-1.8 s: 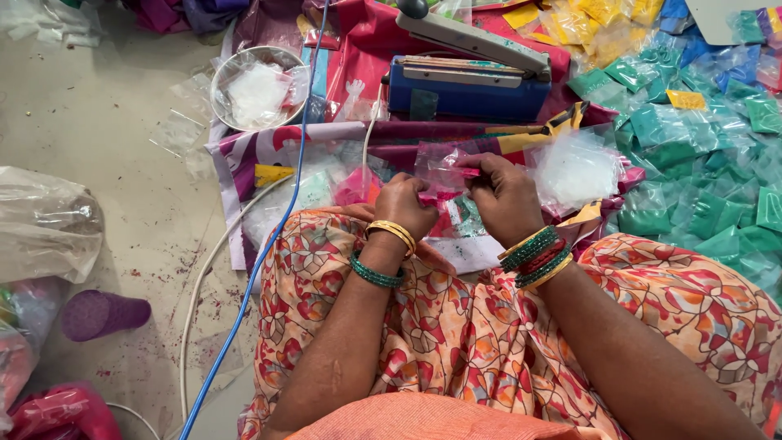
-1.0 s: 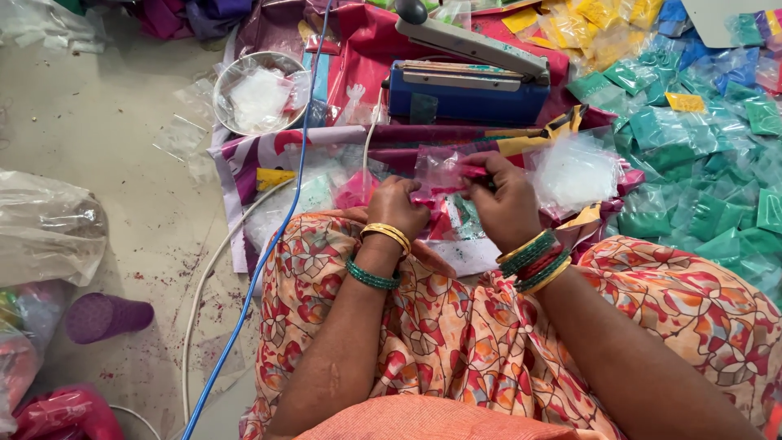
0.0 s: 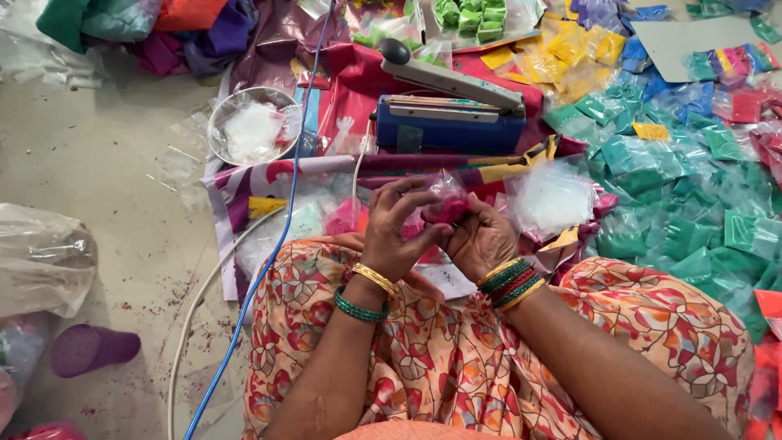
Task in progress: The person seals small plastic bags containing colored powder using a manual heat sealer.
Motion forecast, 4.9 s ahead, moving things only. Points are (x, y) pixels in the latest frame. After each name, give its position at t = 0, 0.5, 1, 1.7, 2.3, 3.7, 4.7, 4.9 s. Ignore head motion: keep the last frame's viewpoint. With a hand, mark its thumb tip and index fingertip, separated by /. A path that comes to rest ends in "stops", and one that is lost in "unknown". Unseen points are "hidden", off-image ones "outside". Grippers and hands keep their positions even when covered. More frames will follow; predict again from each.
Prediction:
small sachet of magenta powder: (413, 226) (421, 221) (427, 233) (434, 219) (426, 219) (438, 209) stops
clear bag with magenta powder residue: (447, 202) (433, 194) (440, 189) stops
left hand: (446, 227)/(436, 196) (419, 230)/(424, 221) (416, 226)/(414, 219) (420, 211)/(427, 202) (414, 194)/(422, 192) (421, 202)/(422, 203) (420, 202)/(426, 205) (426, 206)/(428, 206)
right hand: (473, 192)/(449, 193) (454, 222)/(442, 192) (449, 238)/(446, 223) (448, 241)/(441, 225) (436, 228)/(438, 214) (436, 224)/(431, 214) (455, 200)/(449, 198) (456, 198)/(453, 197)

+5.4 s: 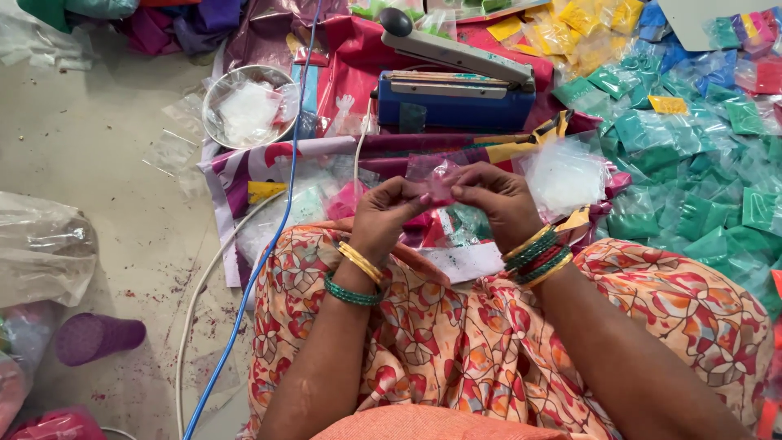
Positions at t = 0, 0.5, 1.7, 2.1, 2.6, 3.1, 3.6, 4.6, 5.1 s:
small sachet of magenta powder: (439, 193) (435, 204) (443, 151) (444, 143) (436, 144) (445, 134) (436, 128) (425, 151) (439, 144)
blue heat sealer with grey lever: (456, 90) (456, 90) (456, 90) (465, 115) (464, 116) (464, 116) (464, 116) (474, 120) (469, 128)
left hand: (426, 199)/(423, 192) (422, 194)/(418, 194) (417, 90)/(400, 74) (436, 52)/(420, 38) (410, 102)/(403, 88) (435, 130)/(430, 125) (425, 114)/(423, 113) (443, 45)/(420, 19) (443, 73)/(415, 46)
right hand: (458, 193)/(457, 190) (459, 189)/(457, 188) (445, 157)/(439, 156) (447, 149)/(444, 144) (438, 156)/(436, 145) (443, 150)/(442, 137) (445, 144)/(441, 131) (433, 154)/(430, 153) (446, 148)/(445, 146)

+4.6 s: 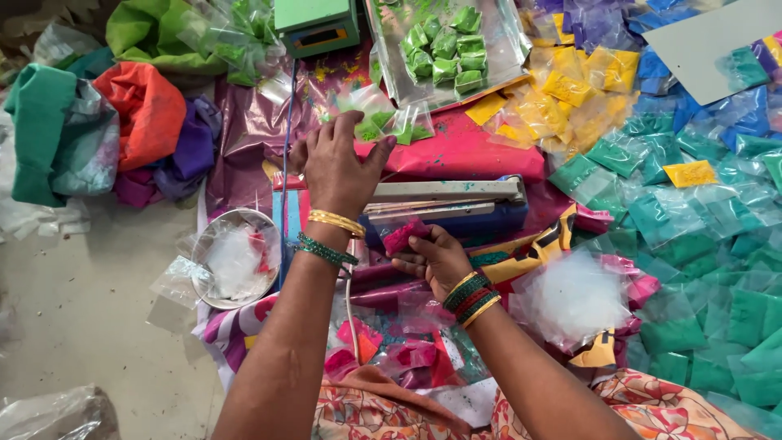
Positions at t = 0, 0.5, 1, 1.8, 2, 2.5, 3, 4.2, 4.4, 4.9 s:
small sachet of magenta powder: (404, 233) (419, 221) (428, 216) (433, 212) (431, 212) (439, 207) (448, 209) (420, 246) (420, 246) (417, 240)
blue heat sealer with grey lever: (445, 210) (445, 210) (445, 207) (448, 202) (445, 201) (430, 188) stops
left hand: (391, 140)/(359, 116) (401, 159)/(366, 132) (396, 165)/(361, 141) (395, 159)/(361, 145) (397, 160)/(363, 143) (353, 262)/(329, 240) (380, 254)/(402, 240) (403, 248)/(405, 244) stops
right hand: (413, 237)/(411, 233) (426, 226)/(426, 221) (435, 220)/(437, 213) (455, 221)/(445, 221) (441, 229)/(438, 229) (450, 213)/(445, 219) (460, 206)/(452, 210) (442, 238)/(442, 233) (454, 225)/(447, 226) (425, 251)/(422, 235)

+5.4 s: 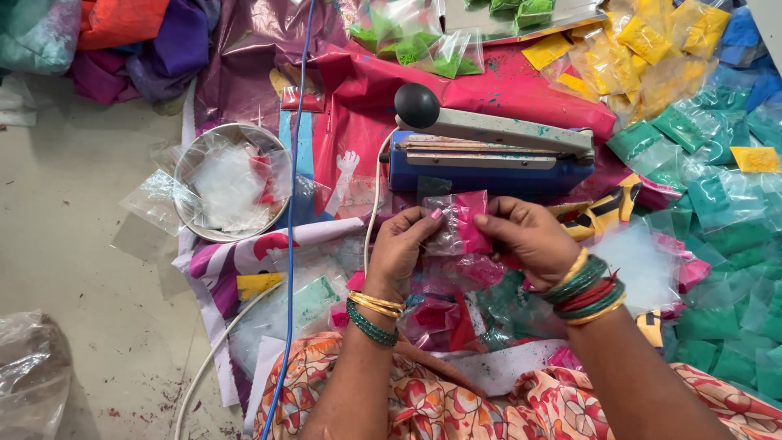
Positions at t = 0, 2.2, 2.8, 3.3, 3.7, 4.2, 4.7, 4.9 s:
empty clear plastic bag: hidden hidden hidden hidden hidden (224, 159) (459, 211) (492, 296)
left hand: (437, 214)/(442, 221) (382, 269)/(381, 261) (396, 269)/(391, 262) (297, 156)/(296, 150) (286, 182)/(262, 177) (271, 175)/(241, 172) (421, 210)/(427, 211) (468, 274)/(470, 272)
right hand: (480, 221)/(473, 218) outside (477, 371)/(474, 357) (473, 381)/(473, 372) (472, 390)/(473, 381) (469, 379)/(471, 373) (577, 271)/(517, 268) (556, 298)/(535, 283)

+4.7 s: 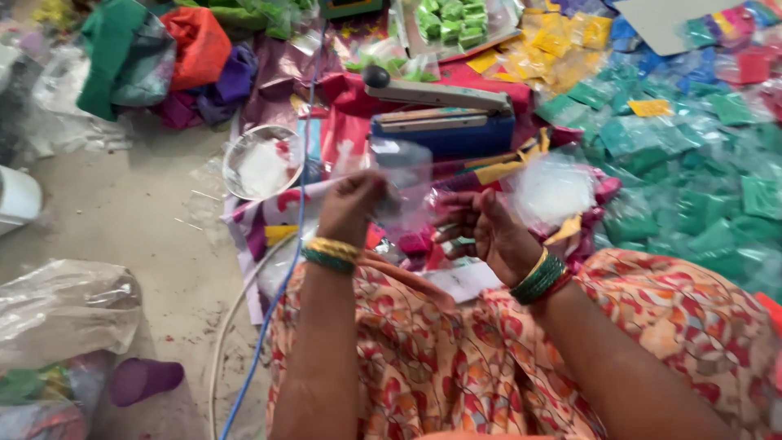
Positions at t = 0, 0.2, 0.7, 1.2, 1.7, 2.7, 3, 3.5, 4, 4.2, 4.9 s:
empty clear plastic bag: (403, 181) (428, 237) (483, 234) hidden hidden hidden hidden hidden hidden hidden hidden
small empty clear plastic pouch: hidden hidden hidden hidden hidden (536, 192) (545, 195) (497, 222) (457, 228) (448, 245) (440, 269)
left hand: (375, 181)/(381, 184) (414, 227)/(419, 230) (372, 217)/(381, 231) (404, 231)/(404, 234) (436, 247)/(434, 250) (474, 303)/(479, 285) (469, 284)/(472, 269) (461, 252)/(463, 235) (442, 230)/(438, 237) (450, 241)/(448, 246) (437, 262)/(435, 257)
right hand: (472, 199)/(441, 212) (462, 221)/(451, 217) (497, 232)/(492, 232) (482, 244)/(475, 225) (486, 226)/(485, 216) (540, 211)/(561, 186) (556, 197)/(563, 182) (512, 211)/(505, 198) (479, 227)/(469, 191) (462, 246)/(433, 228) (455, 294)/(450, 278)

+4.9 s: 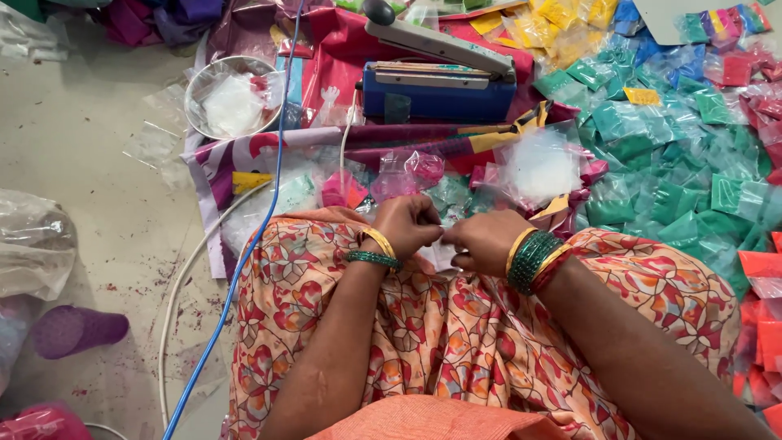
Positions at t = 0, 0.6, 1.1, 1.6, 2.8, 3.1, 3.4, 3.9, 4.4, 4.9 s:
small empty clear plastic pouch: (442, 236) (428, 233) (437, 229) (435, 223) (433, 222) (350, 180) (369, 183) (384, 191) (411, 199) (419, 203)
clear bag of bright pink powder: (395, 186) (395, 186) (395, 186) (395, 186) (395, 186) (395, 186) (402, 203) (419, 169) (480, 151) (489, 159)
left hand: (440, 229)/(437, 224) (434, 260)/(443, 197) (449, 258)/(456, 202) (452, 246)/(455, 196) (444, 241)/(446, 206) (376, 189)/(362, 158) (396, 197)/(380, 161) (410, 208)/(400, 164) (430, 220)/(430, 177) (431, 227)/(438, 187)
right hand: (457, 263)/(452, 247) (453, 264)/(418, 243) (465, 262)/(426, 245) (457, 247)/(440, 232) (468, 236)/(450, 221) (451, 214)/(449, 202) (411, 226)/(424, 197) (437, 182)/(438, 179) (492, 170)/(490, 140) (490, 184)/(501, 151)

